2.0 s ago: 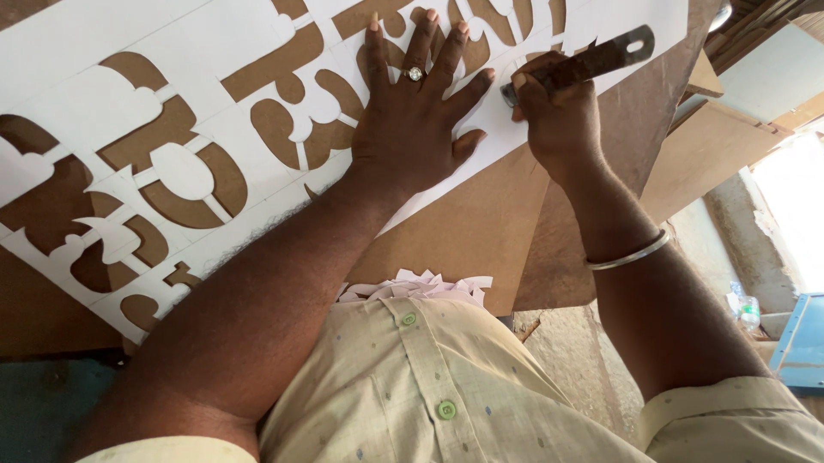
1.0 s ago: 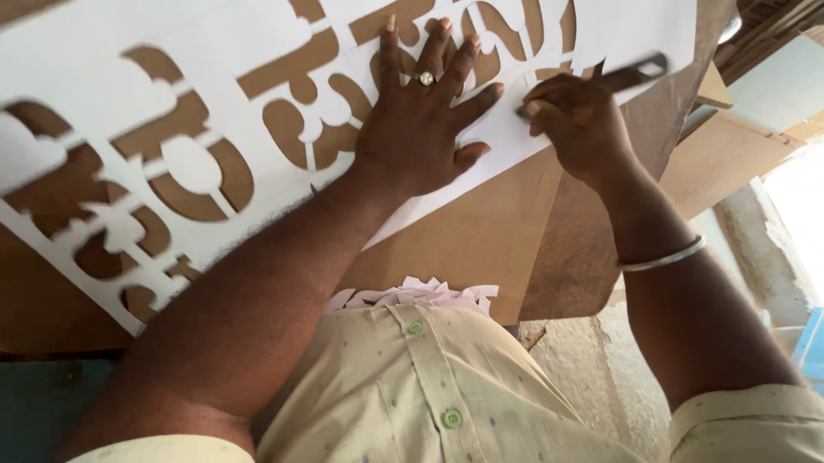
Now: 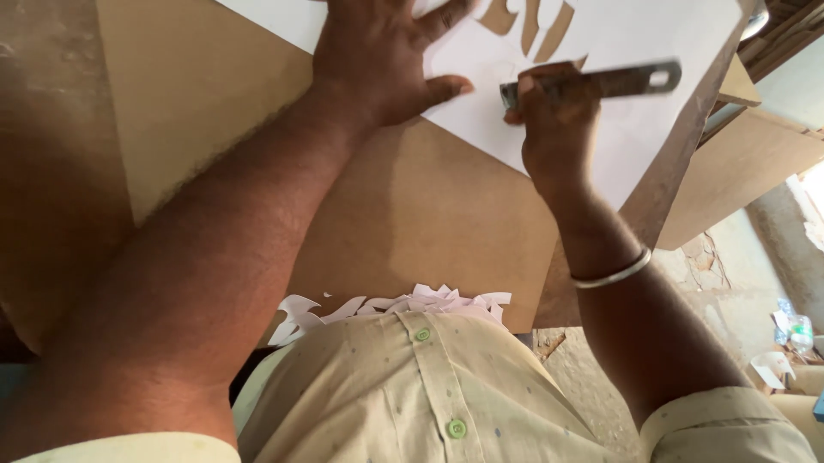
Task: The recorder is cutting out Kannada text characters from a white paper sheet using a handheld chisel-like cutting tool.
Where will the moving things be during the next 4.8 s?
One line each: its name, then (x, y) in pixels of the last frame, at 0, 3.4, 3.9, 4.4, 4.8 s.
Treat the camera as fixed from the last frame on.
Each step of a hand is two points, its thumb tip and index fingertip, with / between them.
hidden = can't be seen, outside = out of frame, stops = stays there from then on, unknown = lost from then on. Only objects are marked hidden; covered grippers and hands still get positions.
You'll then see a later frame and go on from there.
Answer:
white paper stencil sheet: (515, 64) hidden hidden hidden (341, 57)
flat metal cutting tool: (592, 85) (545, 58) (540, 61) (543, 71) (586, 143)
right hand: (525, 81)/(523, 79) (496, 92)/(497, 97) (501, 98)/(504, 104) (500, 112)/(503, 111) (547, 108)/(549, 97)

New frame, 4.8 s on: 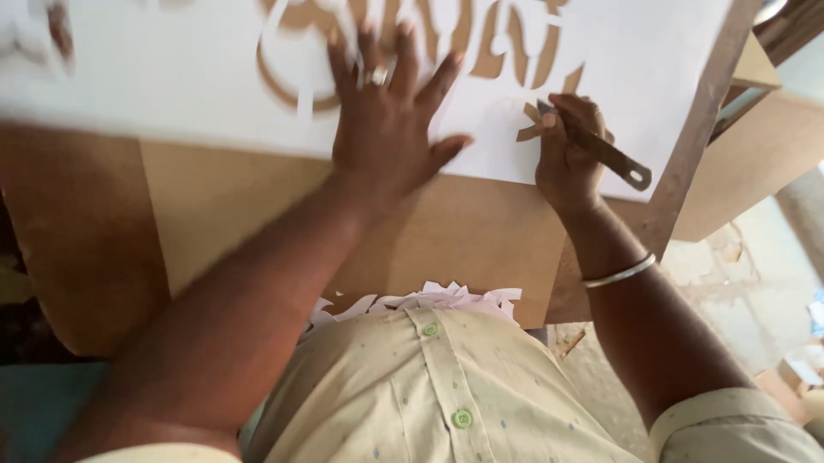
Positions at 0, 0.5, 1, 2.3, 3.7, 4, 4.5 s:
white paper stencil sheet: (348, 71) (357, 151) (357, 151) (349, 156) (352, 151) (340, 114) (468, 61)
flat metal cutting tool: (595, 145) (623, 113) (591, 140) (591, 129) (616, 160) (558, 229) (533, 247)
left hand: (469, 144)/(459, 59) (480, 195)/(479, 143) (491, 187)/(498, 135) (490, 188)/(497, 133) (491, 194)/(499, 137) (466, 198)/(488, 138) (462, 124)/(474, 57)
right hand: (555, 112)/(556, 101) (569, 98)/(570, 96) (538, 131)/(529, 139) (536, 129)/(526, 139) (561, 140)/(560, 132) (549, 183)/(542, 160) (508, 206)/(506, 186)

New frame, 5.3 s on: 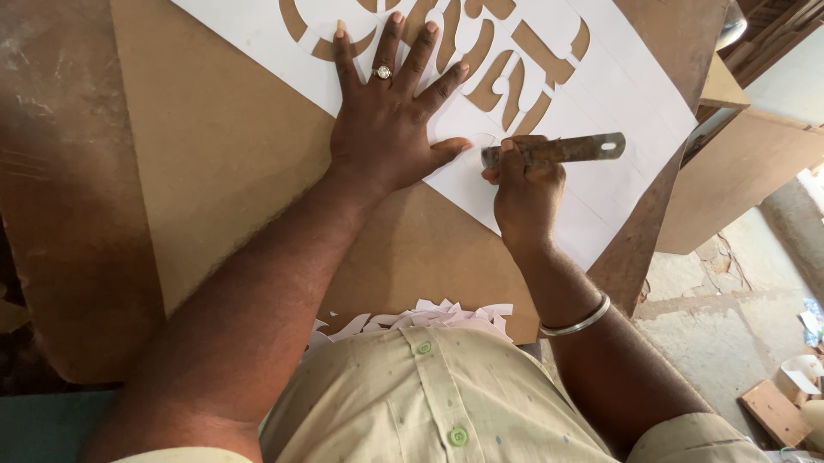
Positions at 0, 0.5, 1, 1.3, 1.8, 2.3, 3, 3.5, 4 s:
flat metal cutting tool: (555, 150) (554, 139) (545, 138) (543, 136) (539, 141) (535, 145) (553, 143) (558, 149) (571, 166)
small curved white paper cutout: hidden hidden hidden hidden hidden hidden hidden (474, 161) (486, 147)
left hand: (470, 147)/(464, 62) (470, 149)/(462, 62) (467, 151)/(460, 65) (467, 154)/(460, 67) (469, 155)/(460, 66) (468, 155)/(460, 66) (470, 163)/(462, 73) (479, 187)/(485, 124) (470, 156)/(474, 140)
right hand: (508, 143)/(501, 151) (507, 140)/(500, 149) (501, 144)/(495, 152) (500, 148)/(495, 151) (495, 152)/(491, 155) (492, 157)/(492, 165) (496, 157)/(494, 155) (502, 155)/(496, 155) (516, 157)/(514, 155)

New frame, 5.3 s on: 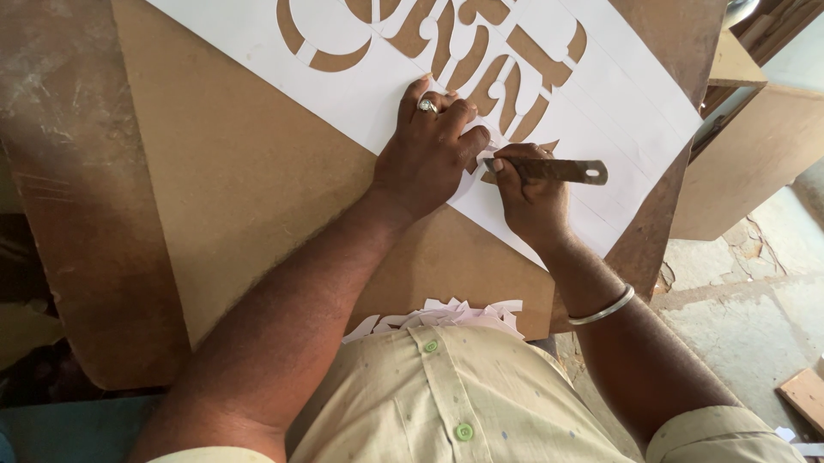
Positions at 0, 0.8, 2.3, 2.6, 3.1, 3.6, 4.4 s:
flat metal cutting tool: (547, 168) (545, 171) (547, 172) (546, 174) (545, 175) (543, 174) (540, 197)
small curved white paper cutout: (491, 145) (489, 145) (487, 155) (491, 152) (488, 144) (485, 136) (462, 297)
left hand: (473, 148)/(478, 134) (471, 147)/(476, 133) (478, 146)/(486, 143) (481, 150)/(486, 142) (483, 149)/(476, 135) (474, 143)/(470, 136) (477, 222)/(471, 182)

